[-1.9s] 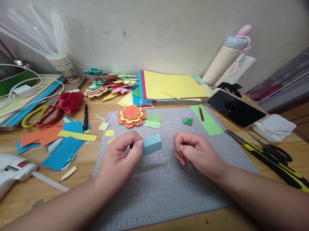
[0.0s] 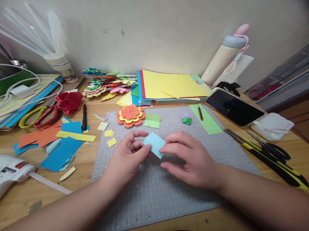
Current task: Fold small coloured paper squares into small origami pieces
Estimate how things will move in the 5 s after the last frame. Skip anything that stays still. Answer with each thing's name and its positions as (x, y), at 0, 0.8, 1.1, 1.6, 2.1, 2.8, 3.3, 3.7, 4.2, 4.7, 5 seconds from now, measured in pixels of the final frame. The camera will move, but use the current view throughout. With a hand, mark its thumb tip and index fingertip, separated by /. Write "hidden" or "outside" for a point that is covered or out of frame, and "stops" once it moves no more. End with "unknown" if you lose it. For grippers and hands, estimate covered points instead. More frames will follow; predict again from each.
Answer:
light blue paper square: (155, 145) (155, 152) (153, 152) (153, 151) (153, 151) (153, 152) (153, 152) (153, 152) (155, 152) stops
left hand: (154, 143)/(149, 136) (146, 168)/(150, 170) (148, 178)/(156, 162) (147, 184)/(156, 163) (147, 185)/(157, 162) (148, 188)/(157, 163) (149, 186)/(157, 165) (150, 186)/(155, 166) (150, 183)/(156, 166) (153, 184)/(157, 166) (151, 171)/(156, 163)
right hand: (167, 161)/(162, 154) (161, 158)/(162, 161) (162, 154)/(165, 158) (162, 154)/(165, 159) (163, 154)/(166, 159) (162, 154)/(166, 158) (163, 153)/(167, 158) (162, 152)/(163, 154) (163, 160)/(175, 173) (162, 160)/(165, 168) (161, 160)/(172, 172)

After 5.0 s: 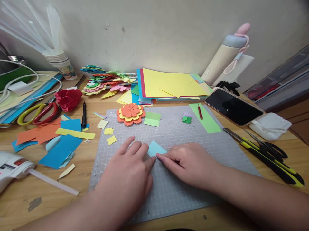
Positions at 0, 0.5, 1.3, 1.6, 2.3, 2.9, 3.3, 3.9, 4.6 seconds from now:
light blue paper square: (155, 150) (156, 149) (160, 149) (163, 149) (158, 144) (159, 147) (158, 148) (153, 146) (156, 151)
left hand: (150, 169)/(155, 161) (154, 156)/(156, 153) (156, 159)/(159, 162) (155, 156)/(164, 159) (163, 154)/(157, 157) (163, 153)/(149, 155) (165, 153)/(159, 158) (161, 150)/(156, 157) (164, 154)/(161, 160)
right hand: (161, 157)/(171, 170) (162, 154)/(165, 161) (163, 148)/(166, 165) (163, 154)/(169, 161) (163, 150)/(171, 162) (163, 156)/(173, 166) (164, 153)/(175, 163) (162, 155)/(163, 160) (163, 157)/(172, 162)

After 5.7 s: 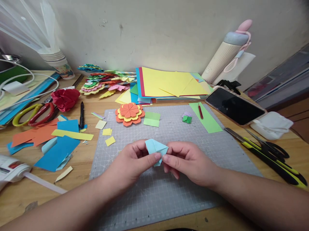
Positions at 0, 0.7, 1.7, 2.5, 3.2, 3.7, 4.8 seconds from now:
light blue paper square: (156, 150) (165, 165) (164, 165) (166, 171) (160, 146) (161, 156) (157, 154)
left hand: (164, 155)/(163, 158) (165, 162)/(160, 168) (166, 161)/(159, 168) (166, 159)/(161, 165) (157, 151)/(153, 162) (155, 160)/(159, 166) (152, 174)/(158, 171)
right hand: (162, 159)/(169, 167) (164, 159)/(174, 167) (164, 163)/(177, 171) (164, 165)/(174, 166) (161, 153)/(165, 146) (165, 161)/(164, 155) (164, 154)/(169, 159)

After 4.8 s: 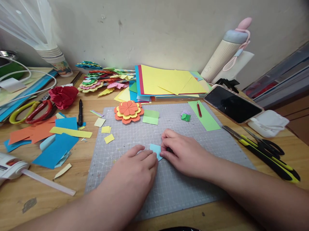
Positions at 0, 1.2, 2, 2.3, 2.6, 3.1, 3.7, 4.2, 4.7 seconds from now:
light blue paper square: (156, 151) (156, 149) (158, 151) (160, 151) (160, 151) (160, 151) (160, 151) (159, 153) (163, 150)
left hand: (150, 171)/(156, 168) (151, 175)/(159, 167) (155, 169)/(164, 165) (154, 171)/(163, 163) (153, 172)/(163, 163) (156, 168)/(163, 164) (153, 170)/(162, 166) (160, 161)/(158, 159) (156, 154)/(159, 155)
right hand: (163, 152)/(167, 156) (163, 151)/(165, 154) (166, 150)/(174, 161) (168, 160)/(179, 170) (168, 153)/(190, 164) (176, 149)/(199, 157) (171, 149)/(193, 162) (164, 156)/(163, 154) (165, 151)/(166, 152)

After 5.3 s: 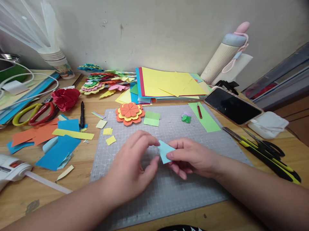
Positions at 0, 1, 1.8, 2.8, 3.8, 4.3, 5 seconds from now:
light blue paper square: (166, 152) (158, 159) (157, 156) (156, 155) (156, 155) (154, 157) (158, 155)
left hand: (156, 155)/(159, 150) (152, 163)/(150, 168) (154, 159)/(151, 165) (155, 157)/(148, 163) (154, 158)/(155, 156) (139, 151)/(154, 158) (141, 151)/(153, 157)
right hand: (165, 157)/(172, 163) (163, 160)/(164, 164) (163, 158)/(164, 160) (161, 155)/(165, 159) (161, 153)/(165, 157) (161, 154)/(163, 155) (165, 176)/(163, 176)

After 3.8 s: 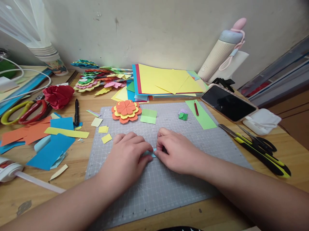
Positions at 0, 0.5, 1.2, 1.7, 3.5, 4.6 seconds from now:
light blue paper square: (153, 153) (150, 154) (154, 153) (154, 153) (153, 153) (163, 156)
left hand: (150, 155)/(152, 154) (135, 149)/(150, 155) (137, 149)/(150, 155) (138, 151)/(150, 156) (150, 159)/(150, 158) (162, 148)/(155, 167)
right hand: (157, 150)/(162, 155) (157, 151)/(160, 153) (161, 173)/(160, 173) (168, 185)/(156, 183) unknown

